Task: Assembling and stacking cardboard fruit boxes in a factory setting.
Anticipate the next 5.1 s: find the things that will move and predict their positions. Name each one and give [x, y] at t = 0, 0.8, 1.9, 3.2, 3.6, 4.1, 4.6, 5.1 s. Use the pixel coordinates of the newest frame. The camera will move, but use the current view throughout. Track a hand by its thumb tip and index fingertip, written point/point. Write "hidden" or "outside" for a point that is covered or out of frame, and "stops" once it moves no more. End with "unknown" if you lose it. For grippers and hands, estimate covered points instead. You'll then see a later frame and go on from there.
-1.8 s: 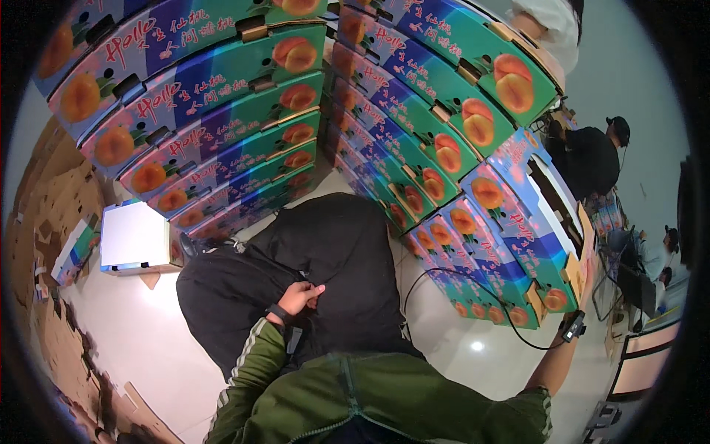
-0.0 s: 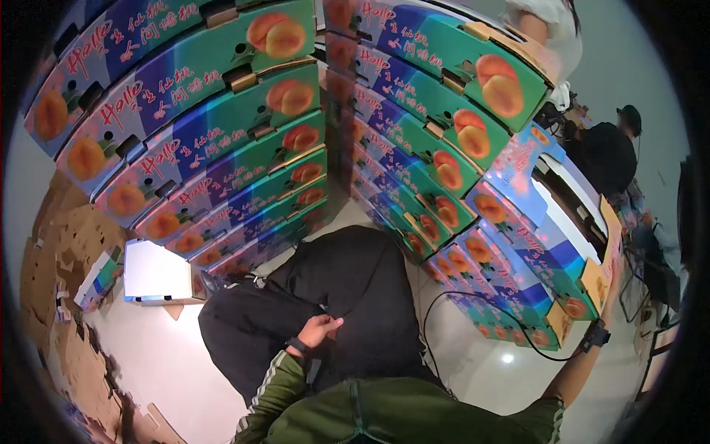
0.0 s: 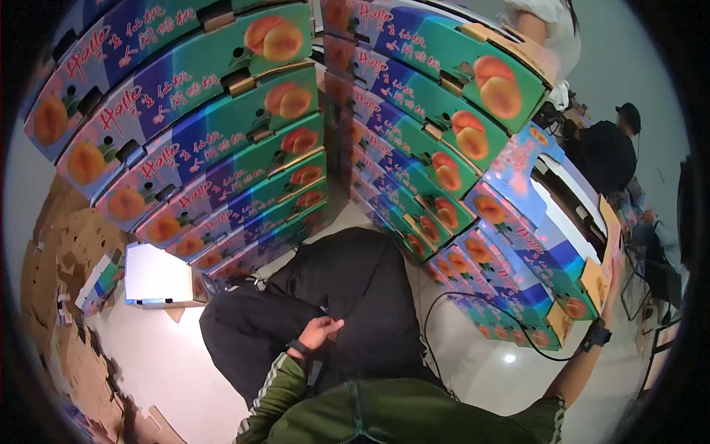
peach-print cardboard fruit box: [161, 275] [161, 275] [161, 275] [161, 275] [161, 281] [167, 276] [106, 333] [257, 339]
left hand: [342, 321]/[339, 331] [342, 319]/[339, 331] [357, 316]/[347, 327] [199, 306]/[205, 307] [168, 291]/[192, 300] [174, 289]/[187, 289] [154, 372]/[129, 386] [274, 403]/[270, 389]
right hand: [611, 270]/[611, 257] [609, 264]/[598, 263] [438, 194]/[427, 170] [314, 292]/[303, 276] [313, 287]/[307, 274] [305, 278]/[307, 273] [301, 280]/[303, 276] [328, 271]/[325, 261]

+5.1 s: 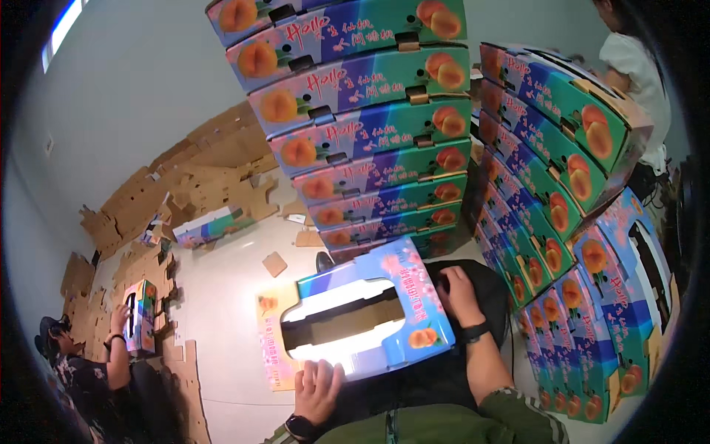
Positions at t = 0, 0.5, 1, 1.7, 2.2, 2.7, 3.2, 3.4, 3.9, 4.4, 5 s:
peach-print cardboard fruit box: [353, 314] [352, 324] [358, 322] [358, 322] [362, 318] [349, 334] [370, 279] [377, 288] [369, 314] [425, 250] hidden
left hand: [326, 382]/[334, 366] [281, 376]/[266, 331] [296, 366]/[278, 321] [318, 321]/[310, 265] [315, 311]/[317, 265] [295, 342]/[272, 297] [375, 378]/[328, 333] [340, 364]/[312, 335] [327, 372]/[308, 336] [386, 383]/[371, 331] [437, 342]/[442, 332]
right hand: [437, 287]/[439, 276] [558, 375]/[563, 353] [427, 296]/[418, 266] [390, 300]/[378, 263] [386, 295]/[379, 257] [489, 290]/[481, 268] [418, 333]/[432, 284] [418, 331]/[429, 287] [446, 337]/[440, 300] [498, 401]/[485, 355] unknown

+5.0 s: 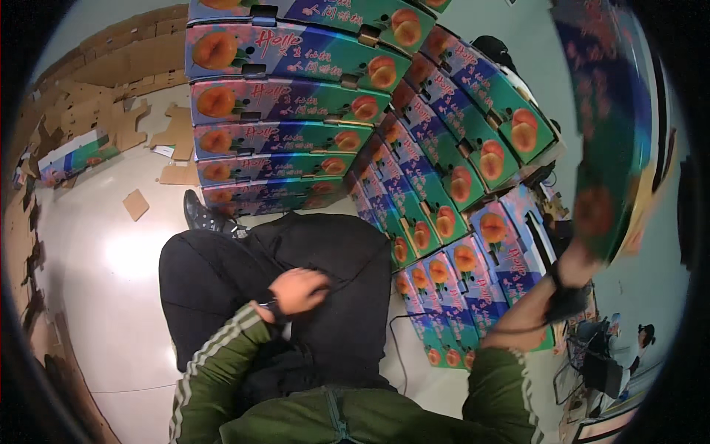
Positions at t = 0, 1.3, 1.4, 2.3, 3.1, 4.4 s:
peach-print cardboard fruit box: [610, 128] [528, 64] [529, 63] [555, 98] stops
peach-print cardboard fruit box: hidden hidden hidden hidden outside [273, 231]
left hand: [324, 299]/[328, 288] [303, 300]/[300, 290] [302, 300]/[300, 289] [305, 300]/[303, 290] [308, 297]/[306, 290] [157, 339]/[159, 339]
right hand: [636, 229]/[623, 180] [589, 107]/[578, 113] [589, 106]/[578, 113] [563, 27]/[563, 26] outside [311, 323]/[313, 316]

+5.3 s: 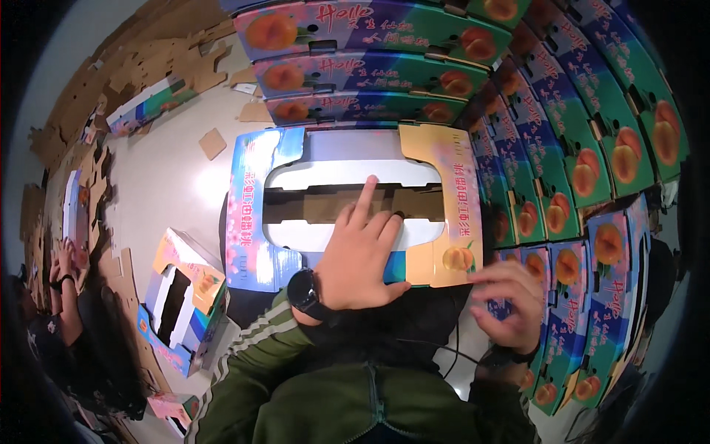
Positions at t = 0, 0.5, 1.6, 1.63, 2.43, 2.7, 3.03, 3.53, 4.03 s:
peach-print cardboard fruit box: [353, 206] [346, 206] [350, 206] [352, 206] [354, 206] [359, 208] [363, 209] [358, 213] [354, 240]
peach-print cardboard fruit box: [183, 302] [183, 302] [179, 297] [179, 297] [191, 230] stops
left hand: [404, 282]/[400, 218] [410, 287]/[406, 227] [206, 339]/[181, 330] [208, 332]/[183, 326] [195, 265]/[181, 252] [296, 295]/[322, 229] [295, 294]/[324, 231] [295, 283]/[324, 224] [289, 317]/[299, 273]
right hand: [462, 311]/[466, 294] [410, 296]/[409, 220] [405, 293]/[400, 231] [405, 292]/[400, 230] [406, 293]/[395, 231] [400, 295]/[399, 213] [401, 292]/[397, 228] [400, 288]/[395, 220] [401, 319]/[405, 286]

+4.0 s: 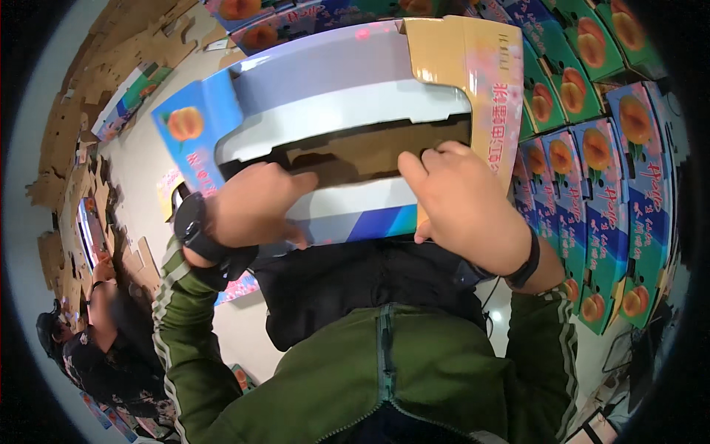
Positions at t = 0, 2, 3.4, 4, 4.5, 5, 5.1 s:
peach-print cardboard fruit box: [349, 139] [344, 136] [350, 132] [347, 133] [346, 135] [371, 140] [358, 138]
left hand: [297, 243]/[298, 192] [329, 276]/[336, 253] [282, 237]/[299, 185] [278, 237]/[303, 180] [282, 239]/[309, 182] [274, 235]/[307, 177] [271, 235]/[302, 178]
right hand: [422, 223]/[417, 178] [425, 200]/[389, 168] [418, 199]/[405, 174] [401, 180]/[401, 171] [415, 191]/[413, 172] [416, 83]/[408, 54] [386, 75]/[378, 51]

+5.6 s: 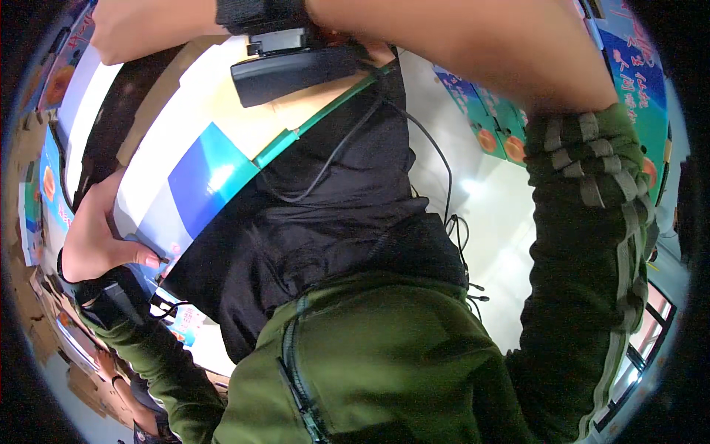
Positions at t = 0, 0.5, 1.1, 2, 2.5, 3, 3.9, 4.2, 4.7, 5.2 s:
peach-print cardboard fruit box: [166, 117] [181, 97] [159, 106] [150, 129] [151, 129] [149, 141] [154, 137] [159, 132] [151, 145] [157, 140]
left hand: [155, 267]/[154, 173] [161, 264]/[160, 175] [166, 254]/[161, 174] [149, 17]/[169, 8] [167, 14]/[177, 1] [170, 12]/[166, 8] [64, 125]/[70, 115] [70, 119]/[72, 115] [72, 127]/[74, 116] [82, 122]/[82, 114]
right hand: [126, 30]/[124, 26] [159, 5]/outside [183, 3]/outside outside outside outside outside [188, 4]/outside [102, 140]/[58, 113] [108, 139]/[75, 108]

